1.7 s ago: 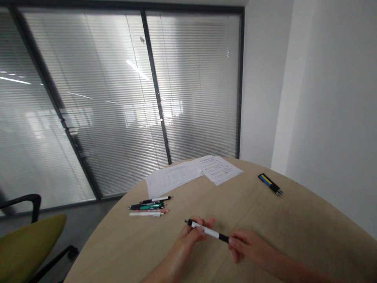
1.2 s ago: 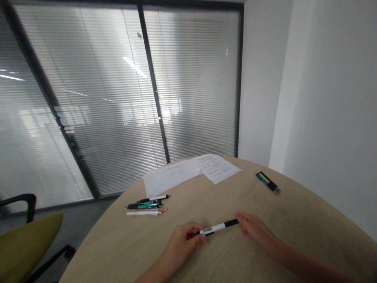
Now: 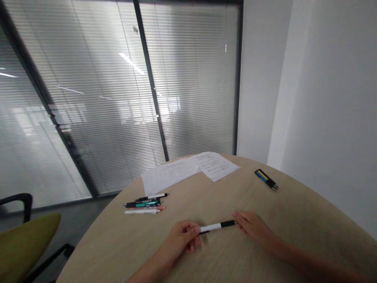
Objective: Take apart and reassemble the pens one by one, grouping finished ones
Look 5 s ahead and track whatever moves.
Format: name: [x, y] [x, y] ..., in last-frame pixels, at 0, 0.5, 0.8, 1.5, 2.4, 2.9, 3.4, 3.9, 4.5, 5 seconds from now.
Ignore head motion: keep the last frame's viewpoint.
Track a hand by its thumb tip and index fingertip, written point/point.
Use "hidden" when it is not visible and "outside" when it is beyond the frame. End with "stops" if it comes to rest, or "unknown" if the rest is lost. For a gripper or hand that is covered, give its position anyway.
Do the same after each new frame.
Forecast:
white pen barrel with black clip: [212, 227] [208, 221] [209, 223] [209, 223] [207, 220] [206, 218] [196, 210] [197, 212] [214, 241] [213, 239]
black rubber pen grip: [227, 224] [223, 217] [224, 219] [224, 219] [222, 216] [220, 212] [210, 205] [211, 209] [230, 241] [228, 237]
thin ink refill: hidden hidden hidden hidden hidden [231, 209] [228, 202] [229, 198] [225, 206] [222, 212]
metal pen tip cone: [236, 222] [232, 214] [233, 217] hidden [232, 213] [235, 208] [242, 200] [244, 198] [240, 202] [236, 206]
left hand: [203, 227]/[200, 235] [200, 222]/[198, 230] [200, 223]/[198, 230] [201, 223]/[199, 229] [199, 221]/[198, 228] [198, 219]/[195, 227] [187, 210]/[185, 221] [187, 211]/[186, 220] [205, 243]/[204, 245] [204, 227]/[206, 219]
right hand: [232, 213]/[241, 229] [230, 216]/[230, 214] [231, 214]/[238, 225] [233, 213]/[235, 222] [231, 216]/[232, 219] [234, 211]/[233, 210] [239, 202]/[240, 206] [242, 198]/[244, 203] [237, 203]/[238, 207] [232, 207]/[235, 211]

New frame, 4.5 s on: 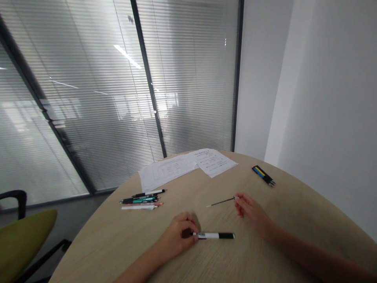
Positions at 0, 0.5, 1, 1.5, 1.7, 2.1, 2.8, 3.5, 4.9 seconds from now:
thin ink refill: [221, 202] [219, 208] [218, 209] [217, 211] [217, 211] [205, 205] [206, 203] [202, 198] [205, 200]
metal pen tip cone: [237, 197] [233, 202] [233, 201] [234, 203] [234, 202] [239, 191] [230, 208] [229, 208] [238, 196]
small metal spring: hidden hidden hidden hidden hidden [235, 193] [225, 199] stops
left hand: [201, 238]/[200, 240] [201, 222]/[203, 214] [202, 217]/[203, 222] [200, 217]/[201, 221] [200, 217]/[201, 220] [192, 211]/[192, 215] [199, 211]/[198, 215] [206, 210]/[206, 213] [205, 237]/[202, 228]
right hand: [234, 199]/[235, 202] [229, 203]/[231, 207] [230, 202]/[230, 207] [232, 201]/[228, 205] [233, 200]/[231, 203] [236, 195]/[235, 194] [230, 210]/[226, 208] [231, 210]/[229, 210] [240, 197]/[236, 196]

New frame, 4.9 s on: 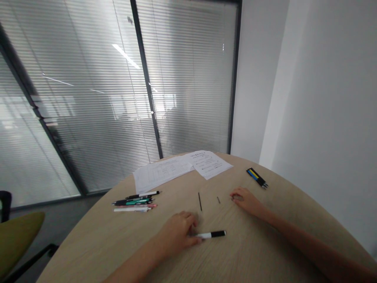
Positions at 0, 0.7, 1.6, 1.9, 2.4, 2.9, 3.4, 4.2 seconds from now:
white pen barrel with black clip: [204, 236] [207, 236] [199, 211] [199, 211] [189, 200] [190, 200] [191, 201] [199, 220]
black rubber pen grip: [218, 233] [220, 230] [224, 210] [223, 212] [206, 215] [188, 211] stops
left hand: [198, 240]/[196, 231] [198, 244]/[197, 241] [193, 216]/[188, 222] [193, 217]/[187, 222] [185, 206]/[181, 212] [185, 207]/[181, 212] [187, 208]/[183, 213] [191, 219]/[189, 218]
right hand: [234, 200]/[231, 198] [220, 231]/[219, 234] [227, 213]/[223, 209] [226, 216]/[223, 213] [213, 219]/[203, 215] [189, 213]/[187, 210] [198, 212]/[193, 209] [219, 229]/[215, 230]

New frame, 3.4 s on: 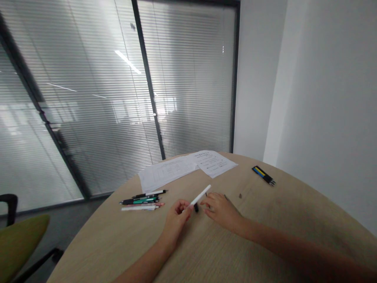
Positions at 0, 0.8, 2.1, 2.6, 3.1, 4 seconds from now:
white pen barrel with black clip: [199, 198] [207, 218] [201, 216] [201, 214] [204, 211] [198, 208]
small white plastic pen insert: hidden hidden hidden [212, 232] [212, 232] [225, 212]
left hand: [195, 204]/[190, 210] [199, 216]/[197, 215] [198, 211]/[194, 211] [197, 206]/[193, 208] [194, 204]/[191, 207] [188, 204]/[186, 207]
right hand: [205, 209]/[200, 206] [227, 226]/[223, 227] [228, 231]/[224, 235] [227, 235]/[221, 235] unknown

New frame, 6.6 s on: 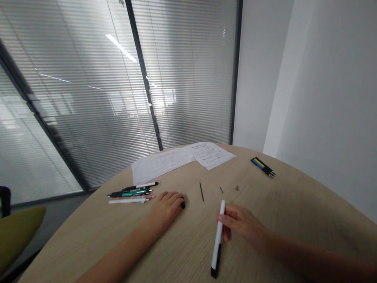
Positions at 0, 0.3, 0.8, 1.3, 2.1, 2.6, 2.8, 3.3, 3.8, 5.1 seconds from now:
white pen barrel with black clip: [219, 236] [221, 239] [232, 250] [232, 254] [232, 259] [233, 254] [236, 256] [226, 224] [216, 225] [183, 205]
black rubber pen grip: [183, 204] [180, 204] [196, 211] [201, 219] [202, 225] [208, 234] [212, 238] [228, 194] [229, 208] [190, 197]
left hand: [178, 205]/[184, 203] [176, 204]/[183, 203] [199, 214]/[197, 214] [207, 222]/[204, 225] [206, 230]/[202, 230] [212, 240]/[206, 240] [218, 247]/[214, 252] [215, 246]/[216, 242] [207, 242]/[210, 238] [182, 209]/[187, 214]
right hand: [215, 216]/[220, 225] [215, 216]/[221, 227] [218, 227]/[221, 238] [217, 246]/[218, 254] [216, 261]/[214, 261] [215, 254]/[204, 224] [215, 252]/[204, 223] [228, 197]/[222, 196] unknown

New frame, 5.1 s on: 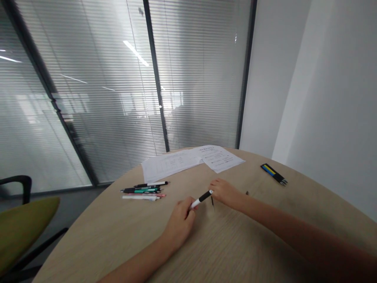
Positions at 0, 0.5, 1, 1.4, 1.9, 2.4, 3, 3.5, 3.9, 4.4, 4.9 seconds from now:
white pen barrel with black clip: [194, 204] [195, 206] [191, 204] [190, 202] [190, 201] [190, 203] [194, 207] [188, 200] [184, 197] [188, 200] [189, 203]
black rubber pen grip: [204, 197] [207, 201] [204, 204] [202, 201] [201, 200] [202, 200] [207, 207] [195, 192] [188, 186] [194, 191] [197, 195]
thin ink refill: [212, 199] [216, 198] [222, 196] [225, 202] [224, 201] [225, 201] [222, 205] [202, 185] [191, 178] [199, 184] [203, 188]
small metal spring: [233, 193] [233, 193] [233, 193] [233, 193] [233, 193] [233, 193] [233, 193] [233, 193] [233, 193] [230, 197] [230, 206]
left hand: [193, 209]/[197, 213] [199, 208]/[197, 217] [195, 206]/[190, 209] [193, 204]/[188, 210] [193, 203]/[188, 208] [193, 204]/[188, 208] [196, 209]/[192, 211] [191, 200]/[190, 208] [186, 196]/[188, 205] [191, 199]/[191, 208] [192, 201]/[193, 210]
right hand: [210, 193]/[212, 196] [210, 202]/[211, 205] [232, 199]/[228, 201] [239, 208]/[231, 206] [239, 206]/[232, 205] [239, 204]/[232, 203] [237, 207]/[228, 204] [239, 199]/[233, 185] [232, 205]/[225, 198] [236, 205]/[225, 204] [234, 206]/[227, 212]

